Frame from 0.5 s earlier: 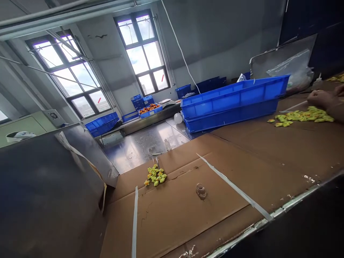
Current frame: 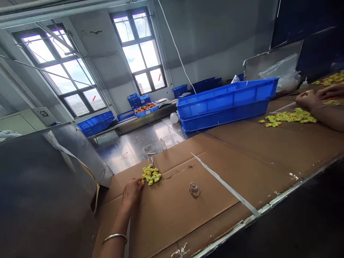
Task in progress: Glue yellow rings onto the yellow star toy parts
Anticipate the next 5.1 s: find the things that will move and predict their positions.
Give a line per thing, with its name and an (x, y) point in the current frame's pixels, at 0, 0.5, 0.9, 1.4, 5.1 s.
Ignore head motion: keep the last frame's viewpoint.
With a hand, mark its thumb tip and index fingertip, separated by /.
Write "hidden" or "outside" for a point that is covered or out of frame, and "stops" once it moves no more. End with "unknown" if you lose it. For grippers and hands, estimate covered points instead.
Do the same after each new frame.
yellow star toy part: hidden (179, 255) outside outside hidden
left hand: (144, 179)/(143, 178) (180, 254)/(175, 245) outside outside unknown

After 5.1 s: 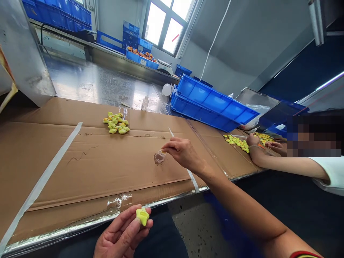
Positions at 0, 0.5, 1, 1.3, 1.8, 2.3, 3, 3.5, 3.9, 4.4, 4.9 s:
yellow star toy part: hidden hidden (154, 211) (155, 210) (152, 215) (151, 215) (152, 220) (146, 220) (147, 227) (145, 225) (140, 227)
yellow ring: hidden hidden (182, 161) (173, 194) (156, 208) (154, 208) (153, 214) (149, 214) (148, 212) (146, 215) (143, 217)
right hand: (164, 148)/(163, 151) (169, 148)/(167, 152) (183, 157)/(182, 159) (173, 189)/(173, 191) (158, 202)/(156, 204) (156, 203)/(153, 204) (154, 214)/(151, 216) (155, 213)/(148, 199) (162, 203)/(154, 198) (170, 207)/(162, 201) (164, 229)/(150, 222)

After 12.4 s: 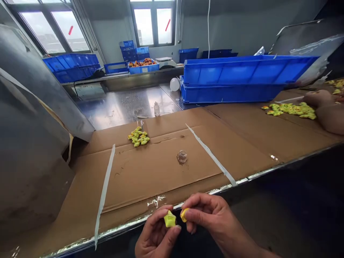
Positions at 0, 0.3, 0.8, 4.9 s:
yellow star toy part: (161, 208) (179, 224) (185, 220) (182, 208)
yellow ring: (184, 214) (187, 219) (190, 215) (194, 161)
right hand: (183, 212)/(183, 213) (185, 212)/(186, 215) (188, 207)/(190, 212) (193, 159)/(195, 159)

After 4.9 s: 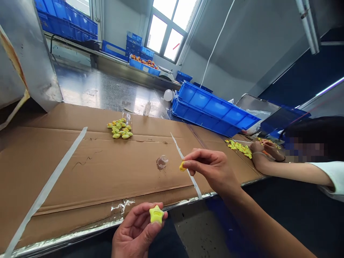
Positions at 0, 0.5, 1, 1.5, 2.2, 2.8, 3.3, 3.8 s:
yellow star toy part: (156, 214) (157, 221) (155, 222) (155, 224) (150, 226) (166, 245) (162, 241) (153, 236)
yellow ring: (183, 166) (161, 211) (157, 212) (156, 216) (154, 216) (165, 229) (167, 230) (160, 225)
left hand: (163, 219)/(153, 206) (162, 227)/(151, 213) (160, 227)/(149, 214) (162, 228)/(149, 217) (157, 229)/(150, 215) (168, 243)/(165, 229) (171, 246)/(156, 230) (152, 246)/(155, 234)
right hand: (182, 164)/(184, 164) (162, 208)/(162, 208) (158, 209)/(158, 210) (157, 214)/(158, 217) (157, 215)/(151, 202) (171, 212)/(164, 214) (182, 199)/(175, 199) (177, 239)/(167, 232)

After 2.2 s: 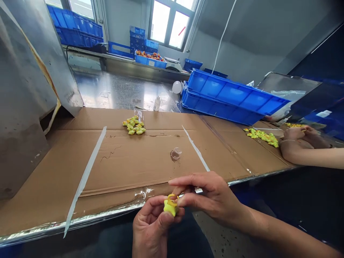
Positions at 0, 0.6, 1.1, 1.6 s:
yellow star toy part: (170, 207) (185, 222) (181, 219) (173, 216)
yellow ring: (173, 199) (184, 210) (185, 211) (179, 207)
left hand: (176, 210)/(169, 199) (187, 220)/(183, 211) (190, 223)/(175, 210) (173, 224)/(174, 213)
right hand: (175, 197)/(169, 187) (188, 196)/(181, 198) (198, 186)/(190, 185) (195, 219)/(186, 212)

